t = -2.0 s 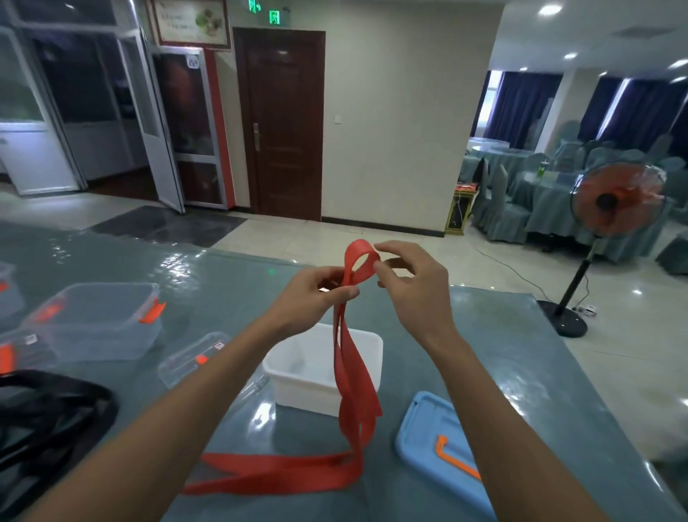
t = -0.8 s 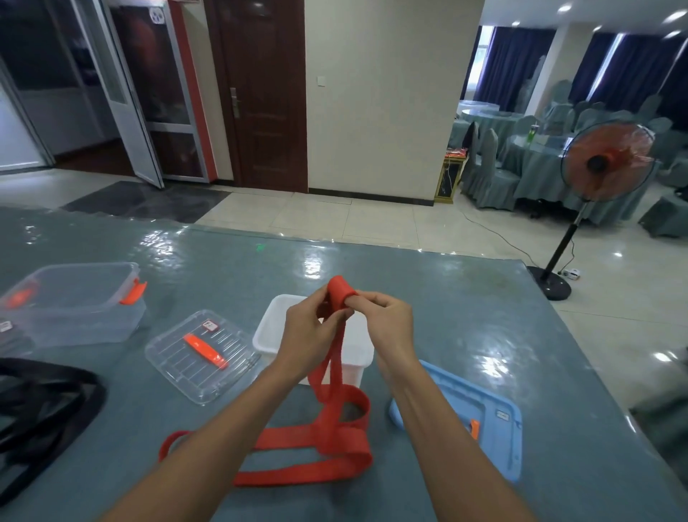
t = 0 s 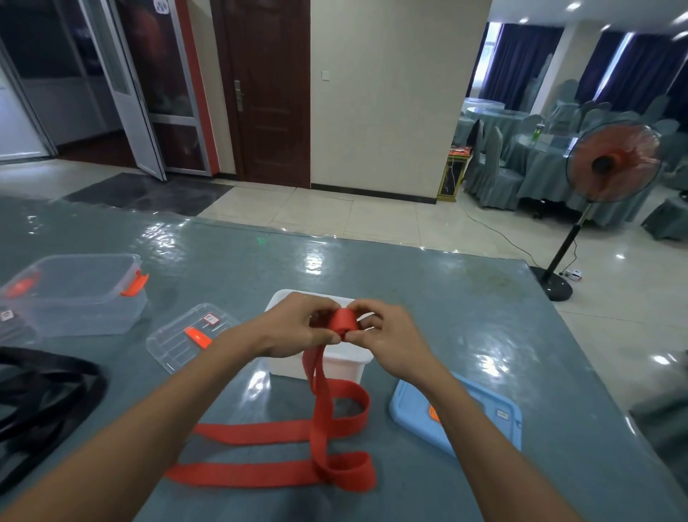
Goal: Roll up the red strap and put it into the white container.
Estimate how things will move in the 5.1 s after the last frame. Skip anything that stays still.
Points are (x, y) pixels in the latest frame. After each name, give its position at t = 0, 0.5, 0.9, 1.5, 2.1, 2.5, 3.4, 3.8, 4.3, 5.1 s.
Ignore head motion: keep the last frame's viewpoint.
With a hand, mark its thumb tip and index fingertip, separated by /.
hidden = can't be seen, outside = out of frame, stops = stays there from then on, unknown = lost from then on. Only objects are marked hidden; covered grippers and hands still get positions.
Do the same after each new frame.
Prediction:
red strap: (324, 404) (336, 409) (326, 415) (331, 419) (330, 419) (322, 416) (316, 423) (308, 424) (299, 427) (306, 409)
left hand: (338, 337)/(342, 328) (350, 337)/(353, 316) (338, 353)/(339, 340) (342, 350)/(343, 317) (345, 353)/(343, 317) (333, 358)/(339, 326) (321, 365)/(323, 337) (311, 372)/(313, 346) (307, 377)/(311, 351) (309, 352)/(305, 319)
right hand: (346, 336)/(345, 316) (350, 336)/(351, 314) (341, 356)/(338, 331) (349, 348)/(349, 325) (352, 344)/(349, 324) (341, 355)/(346, 322) (331, 362)/(333, 338) (327, 367)/(329, 346) (328, 371)/(321, 354) (315, 345)/(317, 325)

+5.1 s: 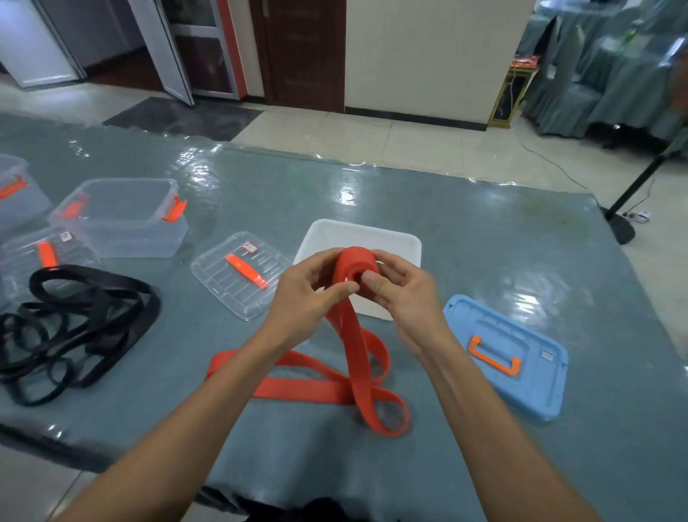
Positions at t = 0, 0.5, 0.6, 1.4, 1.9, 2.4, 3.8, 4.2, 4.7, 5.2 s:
red strap: (354, 339) (335, 282) (327, 260) (375, 167) (300, 264) (252, 309) (272, 304) (271, 309) (283, 296) (278, 310)
left hand: (357, 283)/(353, 247) (330, 189)/(325, 163) (330, 155)/(324, 128) (310, 59)/(304, 14) (277, 203)/(274, 173) (274, 258)/(283, 231) (282, 265)/(281, 234) (281, 271)/(285, 251) (285, 263)/(288, 238) (286, 285)/(297, 256)
right hand: (363, 276)/(365, 254) (313, 276)/(320, 256) (315, 261)/(322, 257) (421, 68)/(401, 26) (304, 297)/(315, 283) (287, 259)/(301, 229) (301, 254)/(304, 230) (297, 269)/(301, 240) (309, 264)/(306, 238) (296, 285)/(295, 256)

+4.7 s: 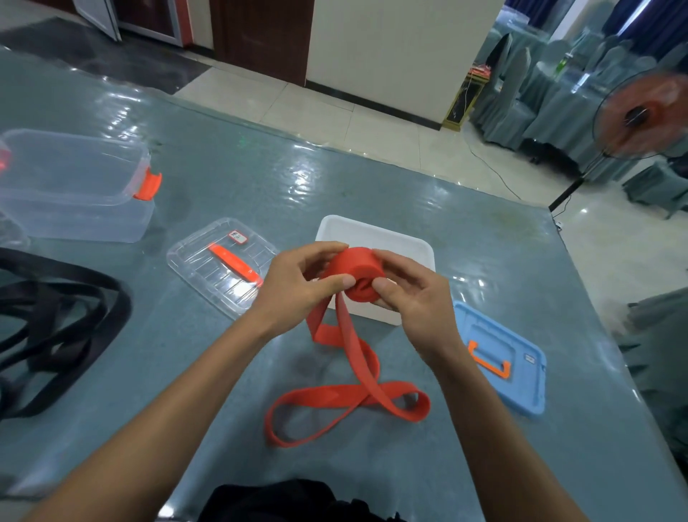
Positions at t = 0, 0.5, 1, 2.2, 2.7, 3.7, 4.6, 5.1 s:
red strap: (346, 317) (336, 332) (344, 310) (331, 316) (345, 301) (331, 304) (334, 314) (358, 281)
left hand: (353, 281)/(347, 249) (346, 304)/(357, 272) (347, 281)/(344, 246) (336, 289)/(343, 260) (342, 293)/(337, 258) (333, 296)/(335, 271) (342, 306)/(345, 277) (348, 294)/(351, 265)
right hand: (376, 282)/(374, 253) (358, 305)/(356, 271) (370, 279)/(379, 251) (354, 289)/(354, 245) (364, 290)/(374, 255) (356, 299)/(370, 262) (356, 305)/(357, 263) (390, 274)/(399, 243)

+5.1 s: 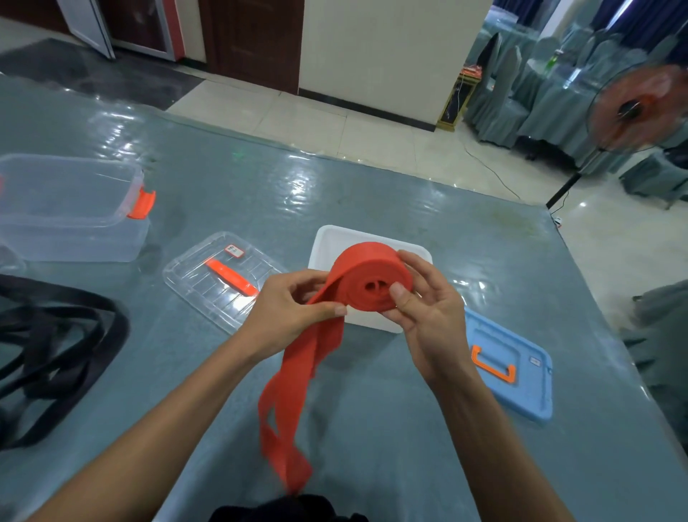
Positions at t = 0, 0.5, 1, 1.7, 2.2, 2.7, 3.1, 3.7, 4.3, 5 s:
red strap: (355, 296) (354, 294) (348, 290) (404, 204) (402, 244) (364, 245) (357, 255) (435, 286) (465, 350) (464, 355)
left hand: (345, 310)/(346, 280) (355, 286)/(356, 248) (349, 291)/(347, 255) (423, 204)/(415, 159) (431, 260)/(424, 211) (419, 268)/(408, 214) (436, 289)/(436, 239) (421, 286)/(422, 254) (463, 342)/(464, 306) (448, 353)/(453, 319)
right hand: (386, 288)/(395, 256) (381, 289)/(392, 255) (372, 285)/(391, 243) (341, 328)/(332, 328) (381, 378)/(374, 365) (352, 400)/(367, 403) (406, 375)/(397, 361) (423, 398)/(416, 364) (473, 351)/(474, 313) (474, 359)/(479, 308)

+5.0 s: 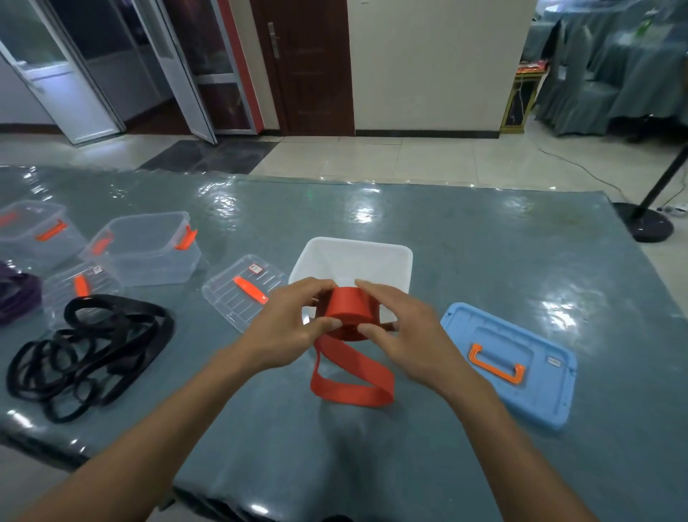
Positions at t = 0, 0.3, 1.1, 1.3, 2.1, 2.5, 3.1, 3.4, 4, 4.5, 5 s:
red strap: (351, 321) (349, 317) (350, 323) (359, 307) (363, 293) (359, 302) (349, 302) (352, 304) (353, 319) (347, 311) (345, 317)
left hand: (339, 319)/(343, 290) (337, 312)/(333, 279) (343, 322)/(339, 286) (344, 316)/(342, 283) (343, 305)/(342, 269) (339, 304)/(340, 277) (338, 290)/(340, 265) (340, 308)/(342, 280) (352, 326)/(351, 287) (333, 310)/(336, 282) (346, 314)/(343, 282)
right hand: (360, 324)/(358, 277) (364, 316)/(367, 275) (367, 325)/(363, 285) (377, 306)/(385, 271) (376, 300)/(392, 255) (367, 311)/(386, 276) (356, 327)/(372, 268) (355, 330)/(376, 274) (365, 324)/(361, 290) (371, 313)/(373, 286) (366, 321)/(364, 280)

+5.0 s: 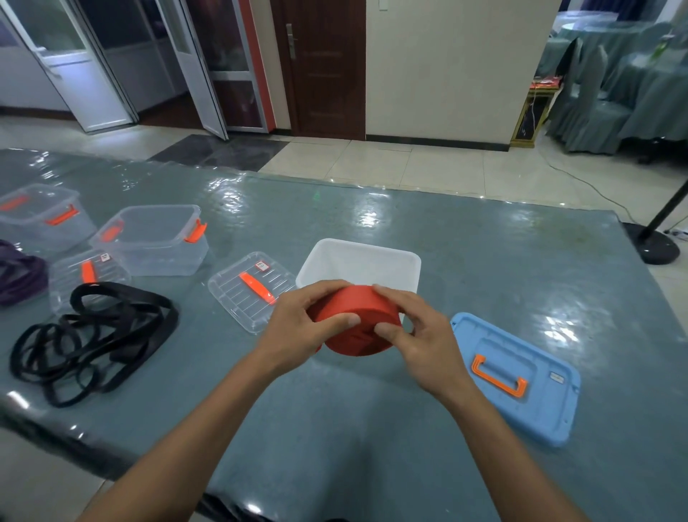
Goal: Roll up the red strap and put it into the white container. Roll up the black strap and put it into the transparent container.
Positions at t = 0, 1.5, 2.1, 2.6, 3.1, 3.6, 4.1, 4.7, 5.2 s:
red strap: (357, 320) (352, 270) (351, 274) (347, 290) (348, 288) (337, 285) (337, 285) (337, 285) hidden
left hand: (358, 316)/(357, 284) (341, 257)/(339, 251) (342, 279)/(339, 283) (337, 292)/(335, 296) (332, 284)/(330, 288) (302, 300)/(308, 293) (182, 366)/(188, 350) (33, 404)/(48, 389) (37, 342)/(44, 327)
right hand: (376, 325)/(377, 284) (343, 290)/(362, 253) (340, 289)/(354, 275) (345, 307)/(349, 288) (358, 291)/(354, 283) (324, 292)/(316, 281) (225, 367)/(218, 343) (80, 388)/(85, 371) (112, 312)/(115, 301)

